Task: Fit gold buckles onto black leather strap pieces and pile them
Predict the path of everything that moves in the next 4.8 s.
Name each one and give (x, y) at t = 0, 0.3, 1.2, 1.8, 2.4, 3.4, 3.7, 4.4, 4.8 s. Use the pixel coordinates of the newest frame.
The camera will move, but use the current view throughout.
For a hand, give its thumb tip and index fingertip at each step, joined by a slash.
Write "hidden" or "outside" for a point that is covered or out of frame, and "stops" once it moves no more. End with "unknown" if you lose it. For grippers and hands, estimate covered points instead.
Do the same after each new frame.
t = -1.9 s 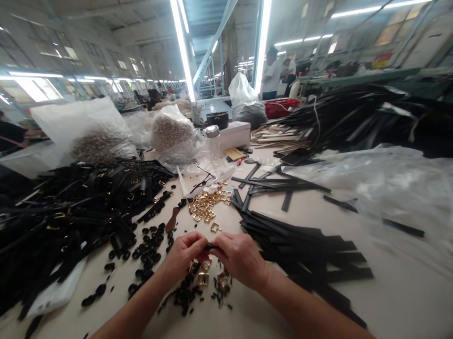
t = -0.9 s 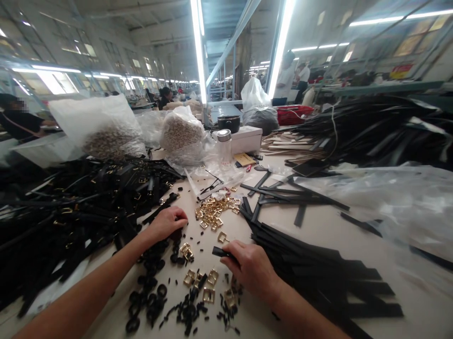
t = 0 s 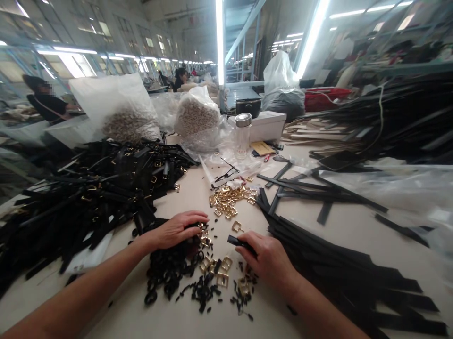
black strap with gold buckle: hidden (175, 224) (175, 209) (141, 206) hidden hidden hidden hidden hidden
left hand: (199, 227)/(208, 222) (177, 190)/(186, 190) (173, 216)/(170, 216) (139, 200)/(137, 197) (208, 252)/(212, 242) (141, 242)/(141, 227) (165, 256)/(168, 235) (142, 205)/(148, 201) (132, 213)/(139, 197)

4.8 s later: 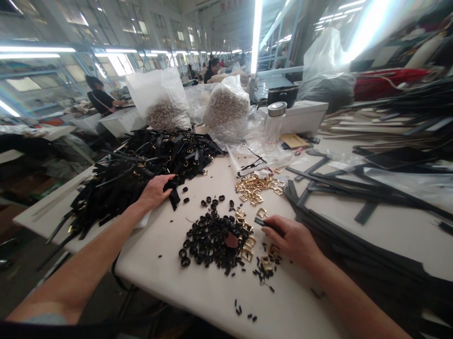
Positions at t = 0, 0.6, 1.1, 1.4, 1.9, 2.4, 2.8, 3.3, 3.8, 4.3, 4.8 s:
black keeper loop: hidden hidden hidden hidden hidden hidden (218, 199) (229, 200) (261, 214) (266, 223) hidden
left hand: (170, 189)/(175, 177) (183, 191)/(188, 194) (195, 210)/(203, 206) (193, 197)/(199, 191) (178, 190)/(180, 180) (187, 187)/(186, 184) (216, 199)/(214, 197) (224, 200)/(227, 200) (262, 220)/(251, 217) (265, 224)/(258, 216) (272, 234)/(265, 227)
right hand: (263, 227)/(262, 225) (263, 227)/(262, 226) (264, 228)/(263, 226) (264, 227)/(263, 226) (263, 227)/(262, 226) (263, 228)/(263, 227) (263, 228)/(265, 229) (264, 228)/(265, 229) (267, 223)/(269, 224) (262, 226)/(265, 227) (267, 225)/(262, 208)

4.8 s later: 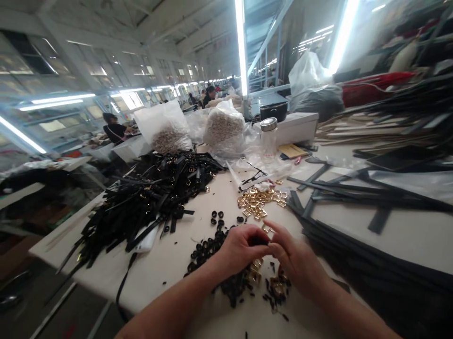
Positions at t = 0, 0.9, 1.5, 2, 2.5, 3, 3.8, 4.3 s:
black leather strap piece: (263, 241) (267, 245) (276, 232) (276, 231) (272, 235) stops
gold buckle: hidden hidden hidden (248, 205) (268, 230) (258, 225) (265, 232) (271, 236)
left hand: (277, 251)/(270, 244) (266, 241)/(259, 232) (249, 219)/(249, 217) (250, 210)/(253, 208) (272, 235)/(267, 230) (260, 227)/(256, 216) (267, 236)/(260, 231) (270, 238)/(261, 228)
right hand: (271, 242)/(264, 223) (265, 248)/(270, 252) (276, 235)/(282, 243) (276, 235)/(281, 241) (271, 240)/(275, 241) (271, 242)/(275, 245) (273, 240)/(275, 249) (272, 240)/(273, 244)

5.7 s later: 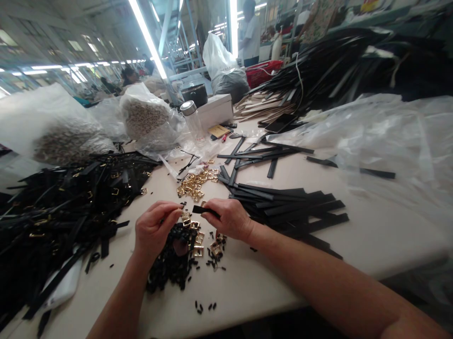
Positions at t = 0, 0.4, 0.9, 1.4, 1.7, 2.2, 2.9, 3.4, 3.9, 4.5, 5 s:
black leather strap piece: (202, 210) (200, 218) (204, 214) (197, 211) (196, 213) (193, 213) stops
gold buckle: (181, 207) (196, 219) (196, 215) (180, 206) (181, 208) (194, 214) (189, 212) (197, 215) stops
left hand: (179, 213)/(183, 210) (194, 218)/(195, 217) (196, 216)/(197, 207) (181, 207)/(180, 199) (182, 207)/(182, 200) (194, 213)/(192, 206) (190, 212)/(188, 208) (196, 214)/(195, 212) (193, 211)/(190, 212) (193, 215)/(192, 214) (198, 219)/(193, 214)
right hand: (201, 216)/(205, 214) (198, 224)/(202, 223) (199, 218)/(202, 218) (203, 216)/(204, 217) (202, 218)/(201, 221) (199, 219)/(205, 226) (203, 220)/(206, 224) (199, 219)/(200, 219) (198, 220)/(201, 224) (198, 217)/(203, 226) (199, 216)/(205, 224)

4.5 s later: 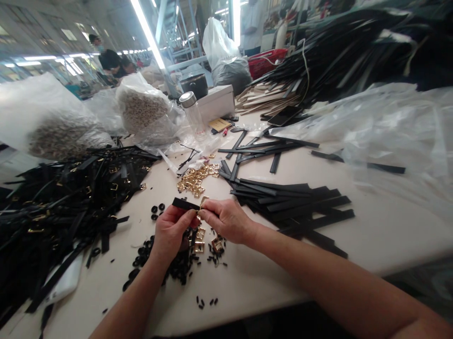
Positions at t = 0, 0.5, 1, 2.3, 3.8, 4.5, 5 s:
black leather strap piece: (193, 207) (193, 208) (192, 207) (192, 211) (192, 212) (197, 210) (198, 222)
gold buckle: (200, 211) (200, 210) (199, 214) (199, 214) (198, 216) (202, 206) (197, 221)
left hand: (194, 211)/(192, 210) (199, 215)/(194, 210) (197, 212)/(195, 214) (194, 212)/(192, 212) (196, 213)/(191, 214) (197, 213)/(193, 212) (198, 224)/(196, 215)
right hand: (199, 213)/(204, 222) (200, 212)/(206, 221) (200, 216)/(205, 224) (198, 216)/(204, 226) (199, 220)/(202, 224) (203, 210)/(210, 219) (200, 223)/(209, 229)

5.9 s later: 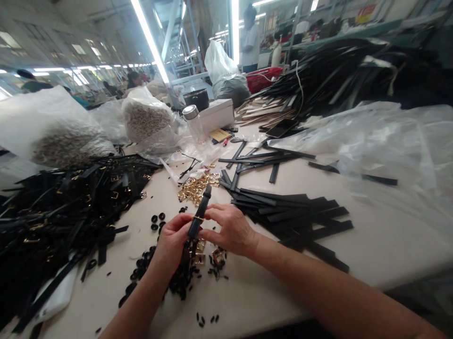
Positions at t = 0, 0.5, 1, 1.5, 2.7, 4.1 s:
black leather strap piece: (200, 215) (201, 191) (197, 195) (196, 202) (193, 213) (193, 203)
black keeper loop: hidden hidden (161, 214) (173, 207) (200, 222) hidden
left hand: (196, 221)/(196, 220) (210, 226)/(211, 229) (159, 212)/(160, 214) (173, 210)/(171, 213) (200, 226)/(197, 220) (187, 209)/(188, 209)
right hand: (196, 230)/(201, 222) (202, 216)/(197, 219) (206, 215)/(205, 224) (204, 219)/(208, 226) (203, 227)/(209, 234) (205, 218)/(207, 225)

